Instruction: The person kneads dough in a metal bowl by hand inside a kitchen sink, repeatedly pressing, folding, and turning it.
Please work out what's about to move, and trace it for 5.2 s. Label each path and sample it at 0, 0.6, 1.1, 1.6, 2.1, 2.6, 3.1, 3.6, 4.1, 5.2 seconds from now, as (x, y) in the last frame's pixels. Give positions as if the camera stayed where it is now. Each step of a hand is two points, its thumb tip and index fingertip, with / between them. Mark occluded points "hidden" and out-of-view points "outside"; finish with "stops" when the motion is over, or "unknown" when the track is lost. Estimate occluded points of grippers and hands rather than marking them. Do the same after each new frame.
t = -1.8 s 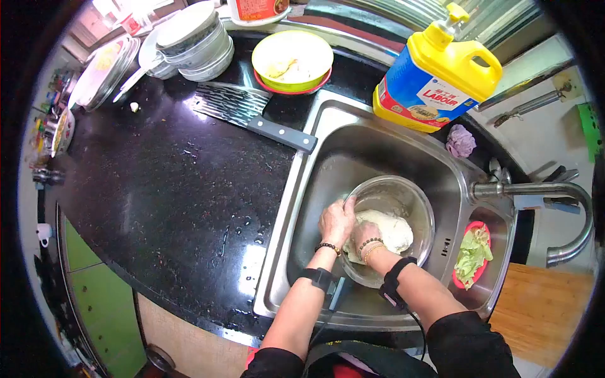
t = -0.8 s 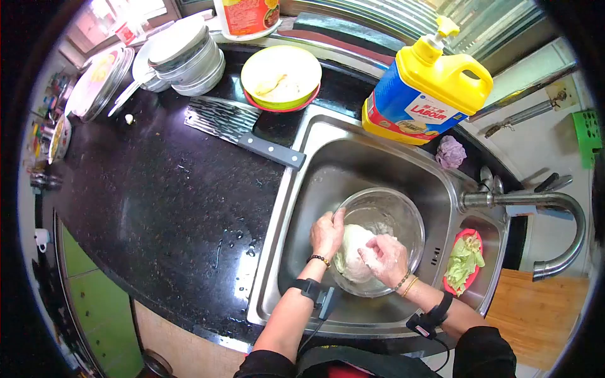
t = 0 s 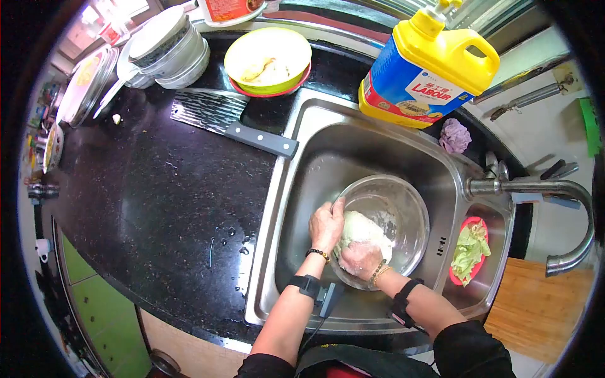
lump of white dough: (365, 236) (364, 231) (364, 229) (362, 244) (373, 257) (370, 249) (371, 245) (366, 237) (369, 245) (387, 245)
right hand: (342, 259)/(349, 259) (349, 218)/(356, 222) (368, 215)/(372, 210) (352, 233)/(357, 219) (371, 271)/(383, 271) (354, 263)/(358, 253) (342, 238)/(350, 230) (341, 210)/(346, 205) (349, 253)/(339, 236) (384, 265)/(395, 254)

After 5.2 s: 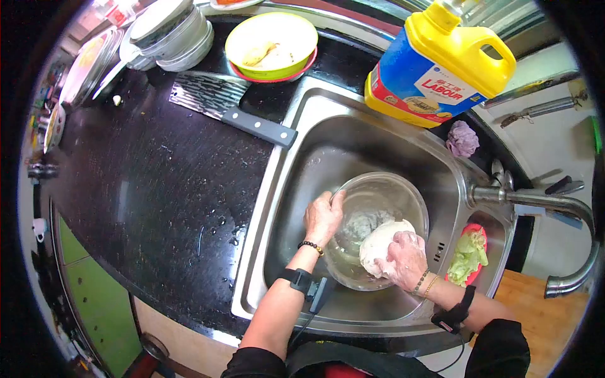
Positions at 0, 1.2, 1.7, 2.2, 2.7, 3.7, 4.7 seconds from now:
lump of white dough: (384, 246) (368, 234) (365, 232) (358, 252) (365, 251) (363, 231) (365, 225)
right hand: (379, 267)/(391, 256) (351, 216)/(356, 212) (361, 212)/(369, 199) (361, 235)/(373, 232) (347, 267)/(358, 270) (347, 197)/(355, 198) (382, 241)/(384, 215)

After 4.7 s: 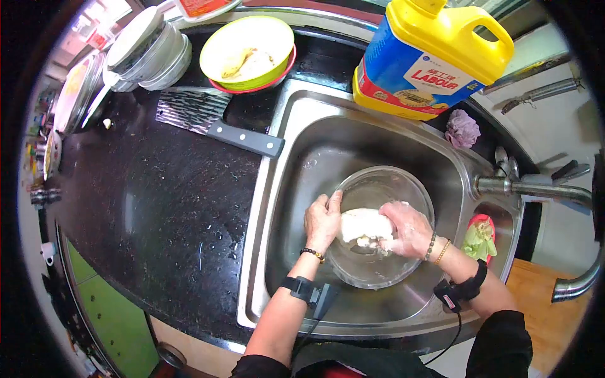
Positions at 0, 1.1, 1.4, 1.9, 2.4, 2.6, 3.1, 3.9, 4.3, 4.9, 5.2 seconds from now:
lump of white dough: (365, 228) (364, 232) (363, 240) (366, 239) (361, 243) (363, 244) (363, 243) (367, 241) (361, 225) (360, 235) (361, 227)
right hand: (383, 242)/(384, 216) (363, 250)/(368, 242) (386, 223)/(383, 216) (391, 220)/(389, 216) (381, 218)/(380, 211) (387, 234)/(387, 225) (389, 223)/(387, 213) (389, 234)/(380, 236) (371, 222)/(384, 211) (354, 264)/(350, 256) (351, 254)/(351, 251)

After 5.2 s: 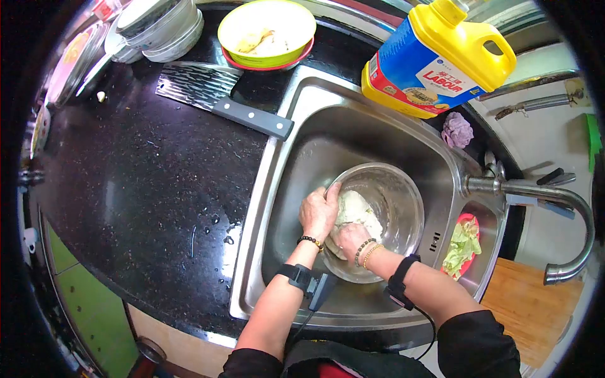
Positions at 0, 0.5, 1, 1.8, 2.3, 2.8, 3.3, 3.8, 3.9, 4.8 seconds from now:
lump of white dough: (354, 219) (355, 225) (353, 223) (354, 220) (355, 217) (355, 228) (367, 246) (362, 239) (362, 236) (366, 223)
right hand: (344, 245)/(343, 243) (366, 249)/(369, 246) (372, 248)/(377, 248) (357, 242)/(364, 241) (365, 231)/(364, 232) (344, 192)/(350, 183) (390, 260)/(395, 240) (372, 253)/(374, 247) (371, 247)/(371, 241) (390, 197)/(395, 194)

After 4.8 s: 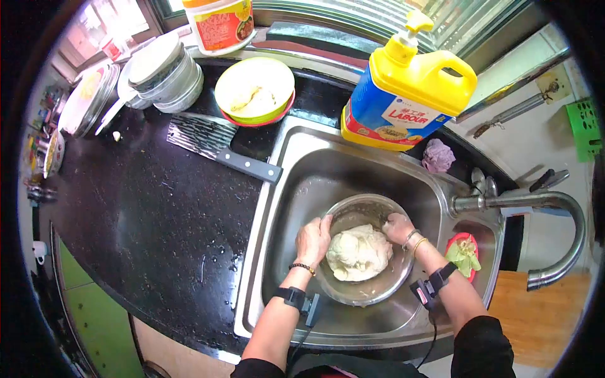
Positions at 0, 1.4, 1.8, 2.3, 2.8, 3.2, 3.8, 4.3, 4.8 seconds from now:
lump of white dough: (359, 252) (359, 252) (356, 254) (355, 254) (358, 252) (357, 253) (353, 255) (342, 264) (348, 255)
right hand: (382, 226)/(387, 222) (375, 221)/(378, 225) (338, 231)/(333, 223) (328, 233)/(329, 232) (378, 221)/(376, 222) (380, 225)/(383, 225) (365, 240)/(378, 239) (342, 273)/(349, 268) (335, 252)/(337, 249)

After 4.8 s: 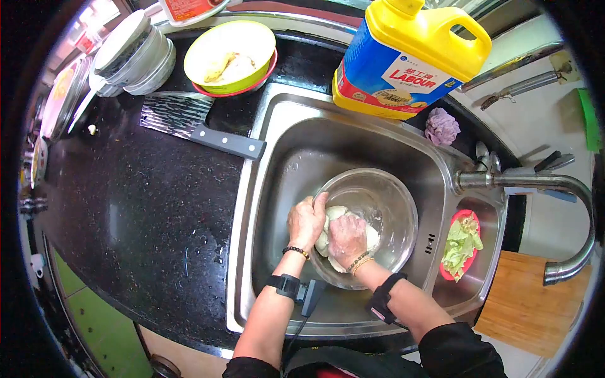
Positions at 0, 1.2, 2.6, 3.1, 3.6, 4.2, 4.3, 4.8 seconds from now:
right hand: (331, 233)/(333, 229) (353, 251)/(360, 242) (329, 255)/(333, 253) (367, 218)/(373, 213) (357, 210)/(365, 205) (334, 259)/(336, 253) (333, 256)/(334, 249) (337, 237)/(341, 232)

